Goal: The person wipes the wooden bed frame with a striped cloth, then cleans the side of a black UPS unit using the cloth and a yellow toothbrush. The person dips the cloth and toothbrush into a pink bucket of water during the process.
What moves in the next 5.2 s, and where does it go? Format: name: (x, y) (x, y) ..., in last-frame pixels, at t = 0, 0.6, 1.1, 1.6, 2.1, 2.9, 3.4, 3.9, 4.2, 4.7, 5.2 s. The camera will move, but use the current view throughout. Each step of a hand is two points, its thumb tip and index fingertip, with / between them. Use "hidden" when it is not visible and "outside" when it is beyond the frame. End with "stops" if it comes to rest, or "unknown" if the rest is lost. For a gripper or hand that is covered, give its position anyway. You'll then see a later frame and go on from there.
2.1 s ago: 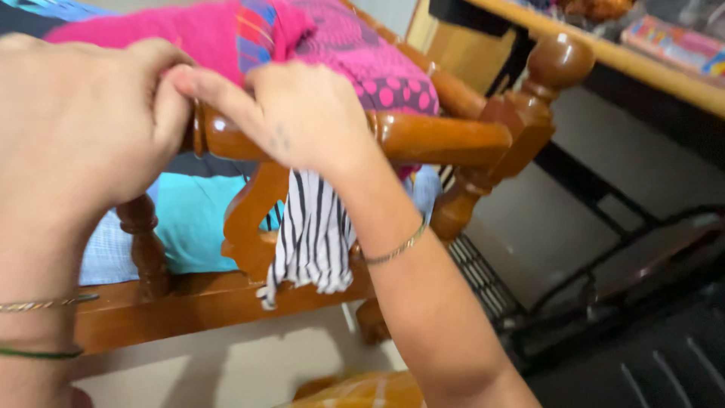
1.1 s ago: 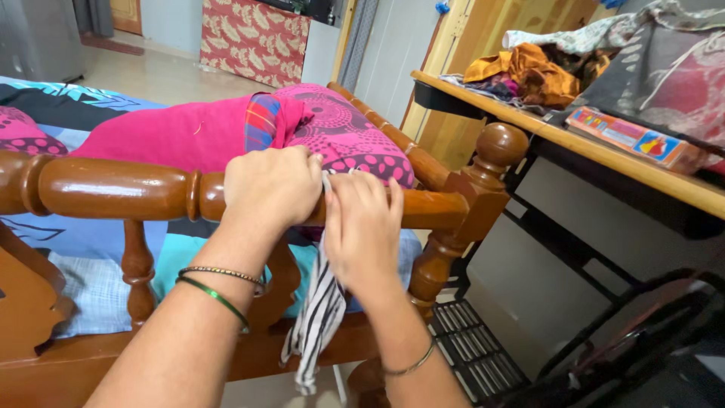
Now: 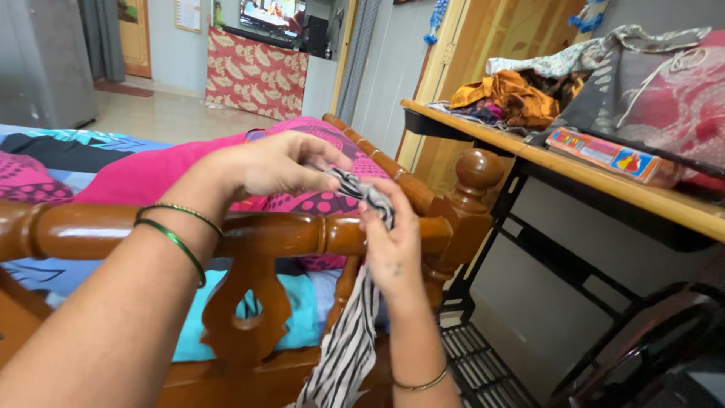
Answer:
black and white striped cloth: (358, 300) (339, 256) (322, 254) (325, 263) (344, 263) (372, 296) (345, 313) (383, 312) (389, 311) (394, 326) (411, 333)
left hand: (332, 183)/(345, 169) (342, 200)/(339, 199) (342, 173)/(344, 169) (338, 185)/(339, 177) (341, 169)/(341, 162) (360, 185)/(358, 183) (329, 185)/(323, 182) (322, 171)/(320, 169) (319, 176)/(316, 168) (323, 172)/(310, 165) (331, 196)/(307, 198)
right hand: (358, 203)/(360, 174) (340, 276)/(344, 246) (326, 283)/(331, 239) (322, 295)/(334, 253) (344, 294)/(354, 255) (388, 296)/(395, 272) (330, 209)/(336, 211) (339, 189)/(357, 211) (369, 192)/(389, 211) (394, 207)/(407, 211) (427, 244)/(431, 215)

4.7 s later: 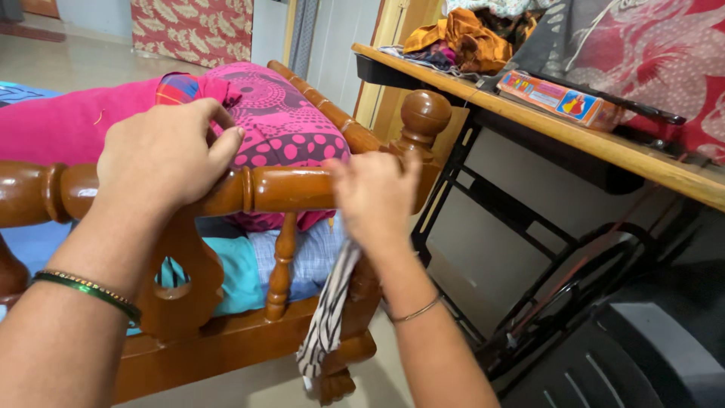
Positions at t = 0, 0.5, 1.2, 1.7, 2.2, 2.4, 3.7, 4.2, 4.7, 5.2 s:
black and white striped cloth: (334, 295) (352, 299) (275, 308) (283, 298) (299, 271) (296, 285) (271, 230) (277, 258) (277, 298) (289, 317)
left hand: (236, 133)/(222, 127) (247, 161)/(220, 165) (246, 164)/(230, 168) (246, 163)/(229, 172) (280, 277)/(275, 267) (273, 299)/(257, 281) (288, 249)/(283, 248) (299, 274)/(288, 275) (281, 307)/(276, 301) (281, 325)/(259, 294)
right hand: (325, 169)/(342, 174) (365, 207)/(366, 176) (283, 219)/(330, 191) (282, 205)/(289, 191) (261, 285)/(308, 256) (288, 280)/(315, 244) (296, 312)/(330, 285) (272, 304)/(300, 281) (284, 315)/(295, 292) (303, 310)/(303, 293)

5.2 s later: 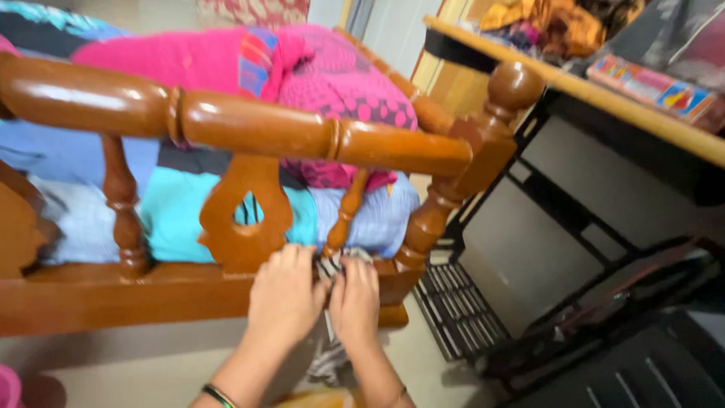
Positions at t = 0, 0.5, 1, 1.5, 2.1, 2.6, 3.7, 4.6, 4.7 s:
black and white striped cloth: (332, 278) (328, 302) (343, 294) (352, 314) (352, 289) (343, 297) (297, 296) (269, 301) (268, 309)
left hand: (327, 283)/(311, 249) (322, 313)/(303, 243) (311, 322)/(313, 258) (309, 313)/(313, 260) (311, 318)/(312, 263) (312, 314)/(313, 264) (288, 293)/(287, 281) (321, 291)/(314, 259) (327, 293)/(314, 262)
right hand: (347, 275)/(348, 258) (336, 295)/(337, 271) (343, 310)/(359, 266) (325, 303)/(345, 258) (327, 310)/(344, 261) (357, 302)/(357, 264) (337, 303)/(335, 284) (343, 290)/(355, 262) (343, 291)/(354, 263)

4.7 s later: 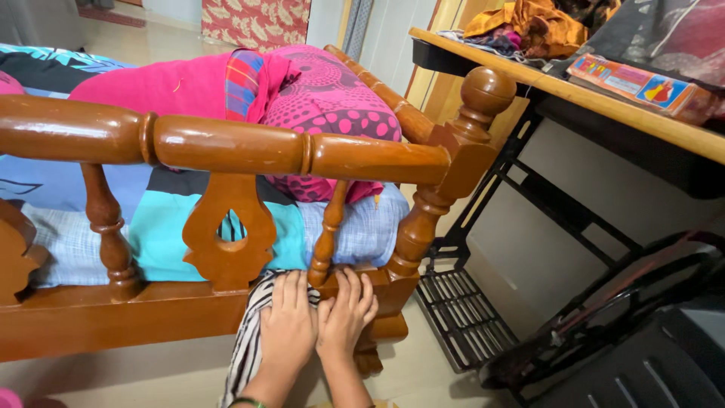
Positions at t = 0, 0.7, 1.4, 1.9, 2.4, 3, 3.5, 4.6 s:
black and white striped cloth: (255, 317) (263, 330) (402, 275) (462, 196) (481, 153) (443, 236) (467, 162) (418, 274)
left hand: (313, 301)/(299, 272) (299, 343)/(311, 312) (394, 293)/(406, 269) (454, 145)/(440, 132) (439, 154)/(420, 160) (437, 159)/(419, 164) (435, 158)/(419, 161) (390, 269)/(393, 247)
right hand: (329, 299)/(339, 272) (327, 306)/(338, 277) (406, 275)/(419, 267) (416, 177)/(469, 166) (476, 143)/(492, 136) (454, 92)/(458, 89) (470, 156)/(488, 144) (412, 260)/(426, 253)

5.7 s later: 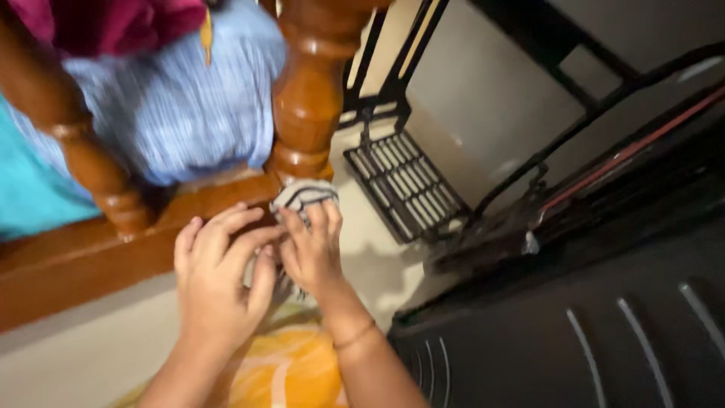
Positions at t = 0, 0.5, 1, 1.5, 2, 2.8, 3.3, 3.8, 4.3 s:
black and white striped cloth: (304, 202) (305, 257) (297, 238) (298, 250) (306, 245) (283, 269) (268, 258) (273, 265) (274, 263)
left hand: (264, 248)/(268, 228) (283, 267)/(277, 249) (269, 261)/(266, 249) (271, 279)/(268, 258) (295, 303)/(291, 280) (275, 255)/(252, 255) (272, 257)/(266, 249) (269, 260)/(264, 255) (279, 258)/(272, 251)
right hand: (277, 226)/(276, 197) (274, 251)/(309, 200) (270, 254)/(329, 211) (304, 229)/(318, 214) (332, 242)/(327, 238) (302, 264)/(305, 254) (297, 260)/(293, 266) (324, 209)/(317, 198) (325, 210)/(316, 201)

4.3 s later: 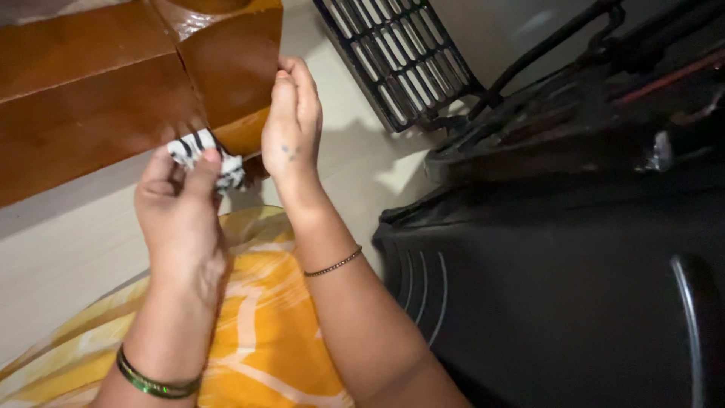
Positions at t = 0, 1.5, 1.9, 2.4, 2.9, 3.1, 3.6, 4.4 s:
black and white striped cloth: (206, 159) (204, 151) (211, 176) (235, 183) (246, 197) (243, 195) (237, 189) (275, 188)
left hand: (212, 152)/(201, 140) (203, 147)/(195, 143) (228, 183)/(241, 181) (229, 171)/(247, 187) (240, 190)/(230, 188) (236, 204)/(219, 201) (220, 176)/(210, 173) (246, 185)/(202, 142)
right hand: (284, 78)/(268, 63) (282, 81)/(264, 71) (279, 78)/(262, 69) (248, 178)/(252, 173) (238, 170)/(249, 171) (239, 174)/(256, 168) (239, 167)/(252, 170) (271, 143)/(268, 137)

